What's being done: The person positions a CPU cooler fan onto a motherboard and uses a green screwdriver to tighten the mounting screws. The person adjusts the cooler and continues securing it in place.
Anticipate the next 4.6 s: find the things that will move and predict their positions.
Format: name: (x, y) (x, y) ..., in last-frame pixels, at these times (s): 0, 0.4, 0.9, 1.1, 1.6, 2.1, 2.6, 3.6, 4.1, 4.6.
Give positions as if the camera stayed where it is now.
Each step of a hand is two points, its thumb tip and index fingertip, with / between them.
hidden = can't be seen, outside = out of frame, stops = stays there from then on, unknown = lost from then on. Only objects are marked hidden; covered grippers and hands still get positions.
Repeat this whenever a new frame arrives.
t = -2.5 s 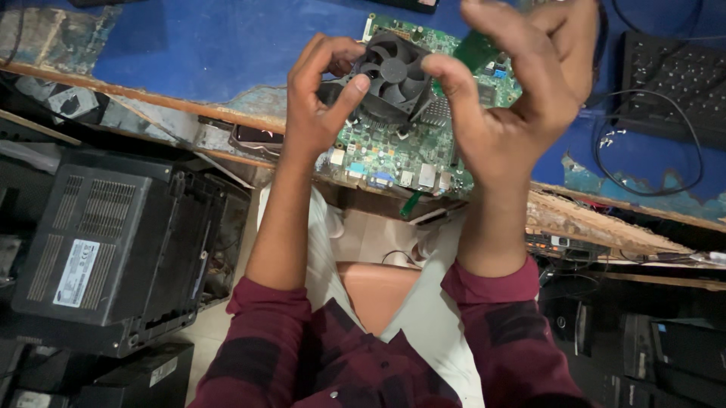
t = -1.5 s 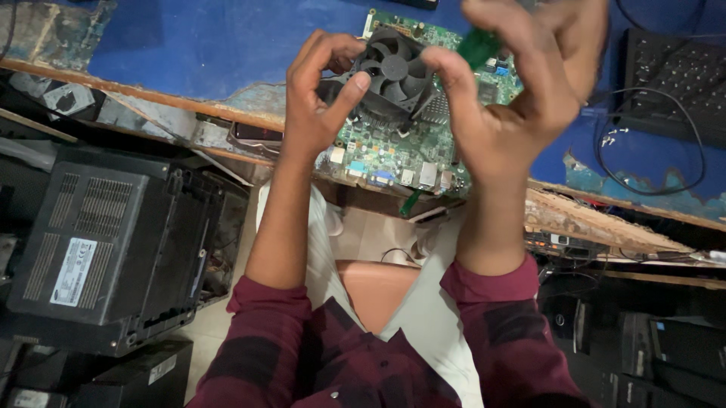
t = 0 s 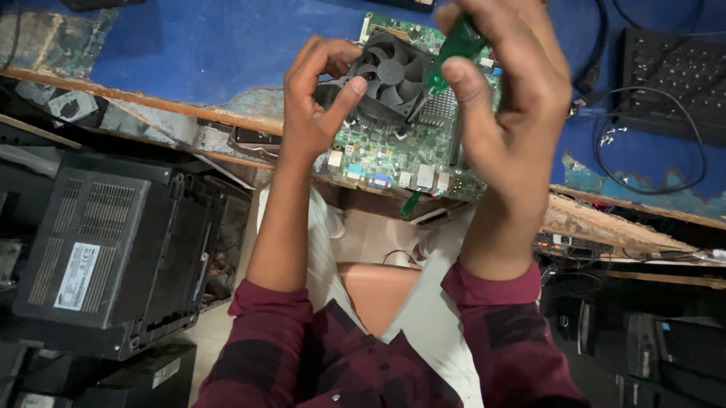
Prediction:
green motherboard with black CPU fan: (415, 108) (415, 108) (415, 108) (415, 108) (415, 108) (415, 108) (408, 99) (411, 114) (434, 124) (442, 130)
large green-handled screwdriver: (447, 66) (459, 62) (499, 87) (444, 62) (432, 132) (437, 131) (518, 65) (502, 122) (556, 110) (562, 99)
left hand: (362, 82)/(354, 55) (364, 82)/(356, 54) (351, 76)/(357, 54) (329, 69)/(357, 53) (334, 67)/(358, 55) (321, 51)/(337, 9) (302, 49)/(332, 28) (273, 41)/(317, 19) (291, 37)/(321, 45) (339, 56)/(353, 64)
right hand: (435, 62)/(462, 10) (436, 52)/(469, 7) (492, 51)/(527, 6) (463, 41)/outside (431, 109)/(441, 63) (427, 117)/(433, 92) (504, 69)/(507, 48) (446, 168)/(486, 147) (505, 170)/(534, 137) (516, 169)/(535, 125)

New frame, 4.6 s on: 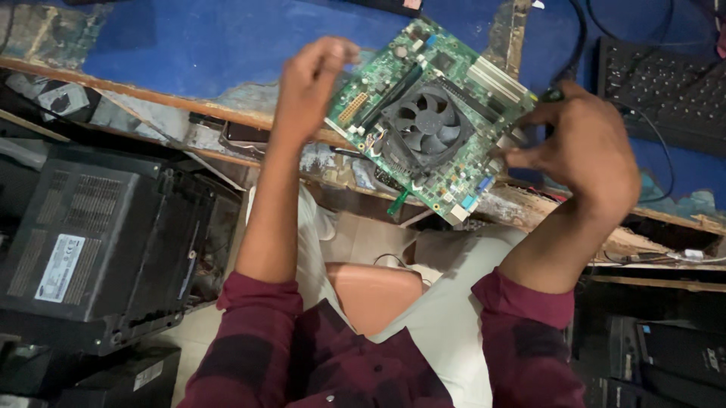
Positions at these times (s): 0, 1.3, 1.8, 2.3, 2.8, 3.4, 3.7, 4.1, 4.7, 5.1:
green motherboard with black CPU fan: (434, 120) (414, 116) (421, 117) (418, 117) (424, 88) (417, 91) (408, 90) stops
large green-handled screwdriver: (552, 95) (541, 77) (541, 77) (544, 71) (548, 45) (559, 99) (449, 98) (455, 91) (450, 72) (450, 73)
left hand: (335, 48)/(349, 57) (386, 124)/(381, 69) (369, 176)/(392, 114) (370, 168)/(375, 131) (373, 143)/(375, 109) (380, 148)/(382, 110) stops
right hand: (508, 163)/(526, 120) (502, 136)/(521, 94) (505, 138)/(519, 91) (506, 132)/(521, 92) (500, 104)/(517, 58) (518, 95)/(646, 41) (426, 109)/(495, 24) (425, 97)/(505, 14) (425, 87)/(483, 19) (418, 84)/(466, 22)

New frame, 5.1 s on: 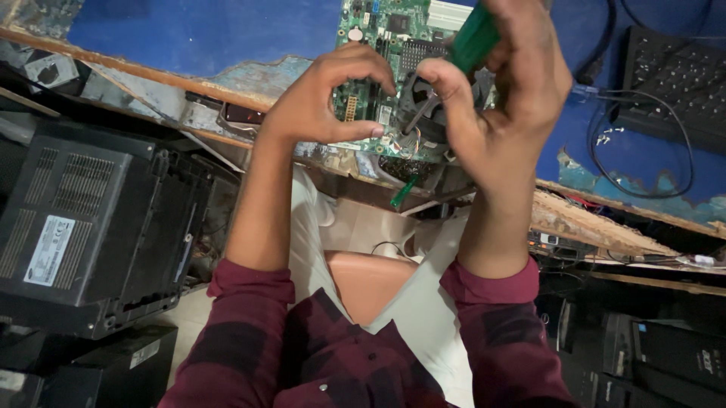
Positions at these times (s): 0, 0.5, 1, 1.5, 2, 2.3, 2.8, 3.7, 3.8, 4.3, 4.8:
large green-handled screwdriver: (463, 57) (452, 56) (443, 67) (438, 54) (454, 66) (460, 66) (445, 58) (433, 56) (441, 52) (442, 61) (434, 61)
right hand: (428, 67)/outside (424, 62)/outside (442, 57)/(485, 8) (416, 56)/(469, 14) (419, 65)/(474, 18) (419, 68)/(477, 16) (432, 63)/outside (434, 75)/(484, 3) (426, 72)/(476, 6) (427, 81)/(483, 8) (431, 78)/(491, 14)

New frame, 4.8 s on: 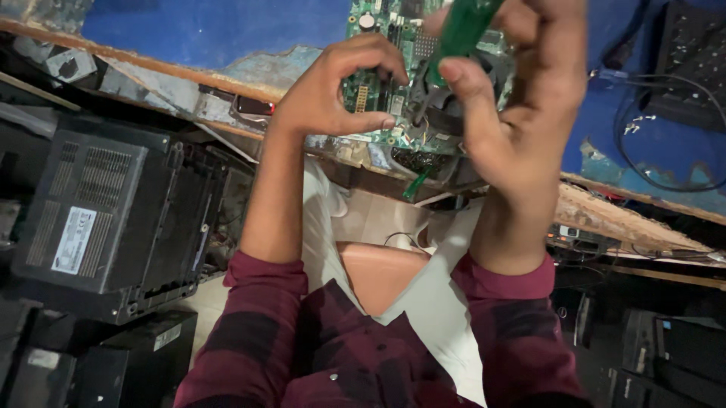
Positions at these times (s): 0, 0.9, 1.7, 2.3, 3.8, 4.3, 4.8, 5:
left hand: (394, 125)/(396, 83) (397, 126)/(400, 83) (395, 123)/(396, 81) (396, 122)/(400, 81) (381, 95)/(374, 66) (329, 139)/(317, 129) (337, 143)/(323, 117) (338, 144)/(322, 120)
right hand: (446, 68)/outside (452, 55)/outside (447, 73)/(447, 22) (435, 56)/(454, 14) (439, 61)/(445, 23) (438, 58)/(446, 11) (437, 59)/(448, 19) (434, 60)/(447, 23)

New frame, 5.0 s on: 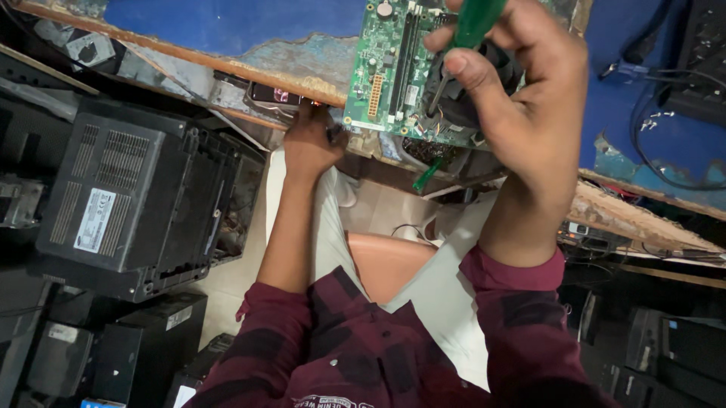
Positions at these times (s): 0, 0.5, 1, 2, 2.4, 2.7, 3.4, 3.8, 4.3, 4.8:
large green-handled screwdriver: (465, 40) (464, 39) (464, 41) (468, 45) (467, 42) (450, 41) (458, 48) (456, 56) (463, 46) (481, 45)
left hand: (345, 136)/(330, 111) (349, 141)/(336, 125) (346, 135)/(331, 116) (347, 138)/(332, 111) (324, 116)/(313, 130) (362, 122)/(348, 125) (444, 86)/(431, 56) (451, 82)/(452, 71) (466, 115)/(452, 67) (474, 136)/(446, 63)
right hand: (447, 50)/(462, 12) (452, 55)/(464, 17) (450, 57)/(462, 20) (454, 59)/(466, 17) (454, 51)/(467, 11) (437, 60)/(451, 16) (426, 64)/(473, 28) (465, 63)/(488, 4) (448, 50)/(505, 3) (456, 51)/outside

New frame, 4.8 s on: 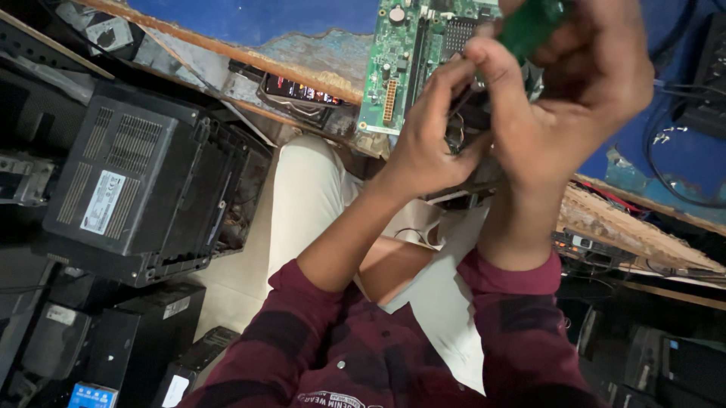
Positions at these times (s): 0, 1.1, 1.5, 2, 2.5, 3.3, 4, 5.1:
left hand: (491, 135)/(470, 61) (492, 136)/(481, 66) (456, 165)/(424, 138) (345, 122)/(312, 87) (338, 119)/(309, 88) (340, 120)/(303, 80) (334, 119)/(304, 82) (338, 120)/(297, 84)
right hand: (487, 46)/outside (496, 50)/(537, 3) (497, 48)/outside (492, 43)/(542, 2) (497, 42)/outside (495, 42)/outside (500, 56)/(541, 5) (500, 58)/(545, 2)

